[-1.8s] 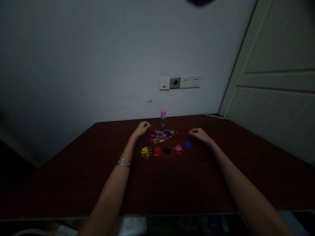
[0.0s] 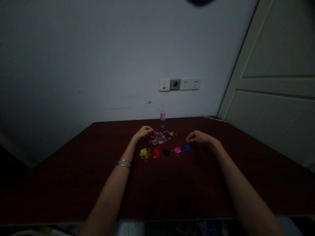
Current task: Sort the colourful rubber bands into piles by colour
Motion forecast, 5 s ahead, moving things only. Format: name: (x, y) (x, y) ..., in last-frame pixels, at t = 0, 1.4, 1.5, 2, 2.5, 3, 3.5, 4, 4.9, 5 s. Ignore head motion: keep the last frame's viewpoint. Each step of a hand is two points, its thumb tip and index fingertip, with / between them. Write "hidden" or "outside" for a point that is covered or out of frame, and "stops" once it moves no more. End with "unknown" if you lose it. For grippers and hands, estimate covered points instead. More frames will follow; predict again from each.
black rubber band: hidden hidden hidden (169, 140) (170, 133) (173, 127) (169, 150) (168, 151) hidden hidden
left hand: (153, 131)/(154, 132) (144, 133)/(145, 134) (144, 133)/(145, 134) (144, 133)/(145, 134) (144, 133)/(145, 134) (144, 133)/(145, 134) (144, 133)/(146, 134) (145, 134)/(146, 135) (149, 140)/(149, 141) (149, 140)/(148, 141)
right hand: (188, 143)/(186, 142) (169, 142)/(169, 141) (169, 141)/(169, 141) (171, 140)/(169, 141) (172, 131)/(171, 132) (175, 126)/(174, 126) (171, 148)/(170, 149) (170, 149)/(169, 149) (175, 143)/(175, 143) (176, 143)/(175, 143)

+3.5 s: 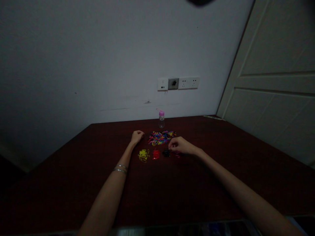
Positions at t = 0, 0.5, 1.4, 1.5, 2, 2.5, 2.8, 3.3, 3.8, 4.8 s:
red rubber band: hidden hidden (149, 140) (149, 140) (149, 139) (149, 138) (151, 128) (154, 141) (156, 152) hidden
left hand: (143, 134)/(145, 135) (144, 135)/(145, 136) (148, 141)/(148, 142) (148, 141)/(148, 141) (148, 139)/(147, 139) (148, 137)/(147, 137) (149, 129)/(149, 129) (153, 140)/(154, 140) (154, 152)/(156, 152) (144, 134)/(144, 137)
right hand: (171, 149)/(170, 150) (169, 150)/(169, 149) (175, 143)/(174, 143) (175, 143)/(175, 143) (176, 143)/(175, 143) (176, 143)/(176, 143) (177, 143)/(176, 143) (176, 143)/(175, 142) (177, 143)/(175, 142) (172, 136)/(175, 137)

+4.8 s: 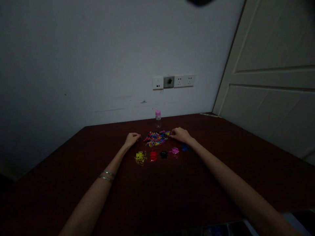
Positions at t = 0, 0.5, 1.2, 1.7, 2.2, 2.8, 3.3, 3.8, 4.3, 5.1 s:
pink rubber band: (170, 133) (170, 133) (171, 121) (172, 131) (176, 150) hidden hidden hidden hidden hidden
red rubber band: hidden hidden hidden hidden hidden (145, 140) (145, 140) (145, 138) (145, 132) (153, 153)
left hand: (141, 135)/(141, 138) (141, 136)/(141, 138) (141, 136)/(141, 138) (141, 136)/(141, 138) (140, 136)/(141, 138) (144, 139)/(144, 140) (144, 141)/(144, 141) (143, 139)/(143, 139) (143, 132)/(144, 132) (151, 153)/(152, 153)
right hand: (169, 136)/(173, 136) (170, 136)/(172, 136) (172, 123)/(173, 123) (174, 133)/(174, 133) (179, 151)/(177, 151) (184, 133)/(183, 135) (186, 133)/(186, 134) stops

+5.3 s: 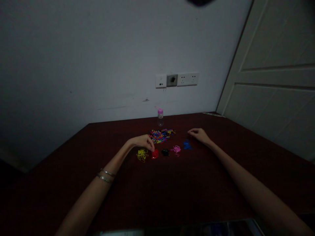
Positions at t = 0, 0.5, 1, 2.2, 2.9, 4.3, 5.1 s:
blue rubber band: hidden hidden (176, 134) (171, 123) (185, 142) hidden hidden
black rubber band: hidden hidden hidden hidden hidden (150, 133) (164, 149)
left hand: (153, 151)/(154, 151) (146, 136)/(145, 137) (145, 135)/(144, 138) (143, 135)/(143, 140) (143, 136)/(143, 137) (149, 133)/(149, 134) (163, 148)/(163, 150)
right hand: (189, 133)/(188, 134) (189, 133)/(188, 134) (179, 135)/(178, 135) (174, 123)/(172, 124) (187, 141)/(186, 143) (190, 136)/(189, 138) (189, 137)/(189, 138)

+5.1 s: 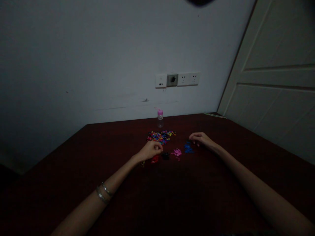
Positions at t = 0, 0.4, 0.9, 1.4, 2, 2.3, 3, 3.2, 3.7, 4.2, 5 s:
yellow rubber band: (174, 134) (174, 134) (174, 134) (174, 134) (175, 132) (175, 125) (168, 116) (166, 117) (165, 122) (164, 127) (143, 149)
left hand: (163, 151)/(163, 153) (153, 141)/(154, 141) (137, 135)/(137, 134) (138, 137)/(138, 136) (137, 137)/(138, 136) (137, 135)/(138, 135) (165, 116)/(167, 118) (163, 115)/(166, 119) (162, 120)/(163, 123) (162, 128)/(163, 129) (141, 147)/(141, 148)
right hand: (190, 139)/(189, 140) (190, 138)/(189, 140) (186, 137)/(185, 137) (177, 136)/(176, 135) (178, 134)/(177, 134) (177, 127)/(177, 127) (171, 119)/(170, 120) (171, 120)/(169, 121) (170, 124)/(169, 125) (169, 128)/(168, 128) (174, 136)/(170, 137)

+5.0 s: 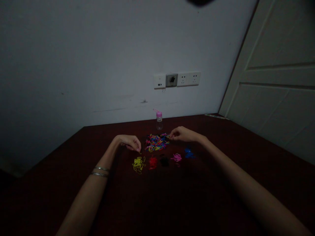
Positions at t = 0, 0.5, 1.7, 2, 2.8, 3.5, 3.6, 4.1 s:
red rubber band: hidden (169, 141) (167, 136) (161, 146) (155, 157) hidden hidden hidden
pink rubber band: hidden hidden hidden hidden (147, 148) (146, 147) (146, 147) (146, 141)
left hand: (139, 151)/(139, 152) (140, 153)/(141, 154) (143, 136)/(142, 138) (143, 138)/(143, 139) (145, 151)/(144, 150) (146, 151)/(145, 150) (146, 150)/(145, 150) (144, 142)/(145, 143)
right hand: (174, 139)/(170, 140) (175, 143)/(170, 144) (169, 135)/(168, 136) (164, 147)/(162, 148) (159, 155)/(158, 156) (186, 133)/(186, 135) (188, 133)/(188, 134) (190, 133)/(189, 134)

